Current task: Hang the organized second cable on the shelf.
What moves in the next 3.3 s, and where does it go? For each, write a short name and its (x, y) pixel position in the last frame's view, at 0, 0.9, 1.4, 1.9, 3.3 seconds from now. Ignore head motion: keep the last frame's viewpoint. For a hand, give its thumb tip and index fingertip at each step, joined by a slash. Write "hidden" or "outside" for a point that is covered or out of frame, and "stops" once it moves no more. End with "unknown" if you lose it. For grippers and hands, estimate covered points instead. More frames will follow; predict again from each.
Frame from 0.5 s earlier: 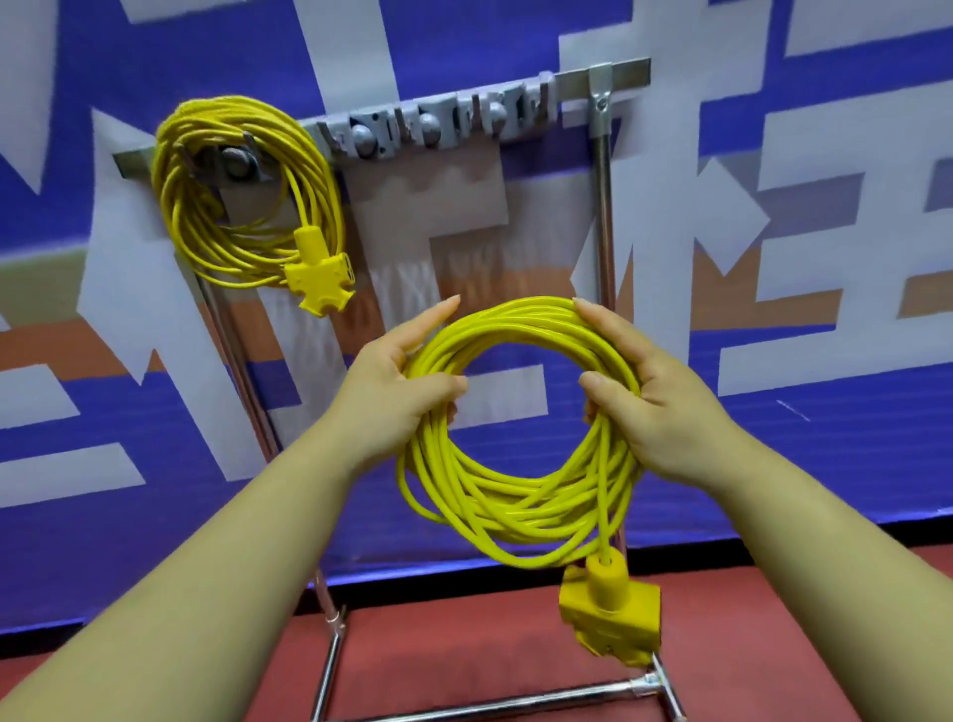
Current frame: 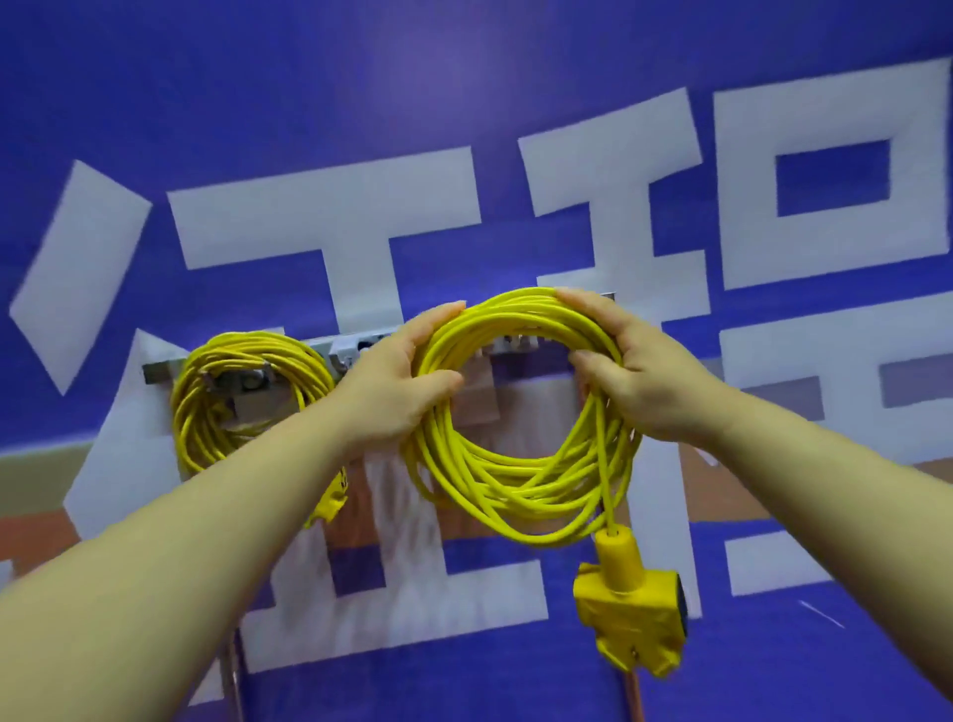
coiled yellow extension cable with socket block: (524, 421) (505, 373) (509, 383) (503, 396) (503, 392)
left hand: (456, 375)/(463, 305) (464, 343)/(468, 270) (468, 357)/(481, 274) (481, 358)/(488, 280) (464, 362)/(466, 331)
right hand: (573, 350)/(552, 287) (538, 324)/(533, 264) (545, 355)/(540, 282) (533, 331)/(516, 303) (537, 334)/(520, 313)

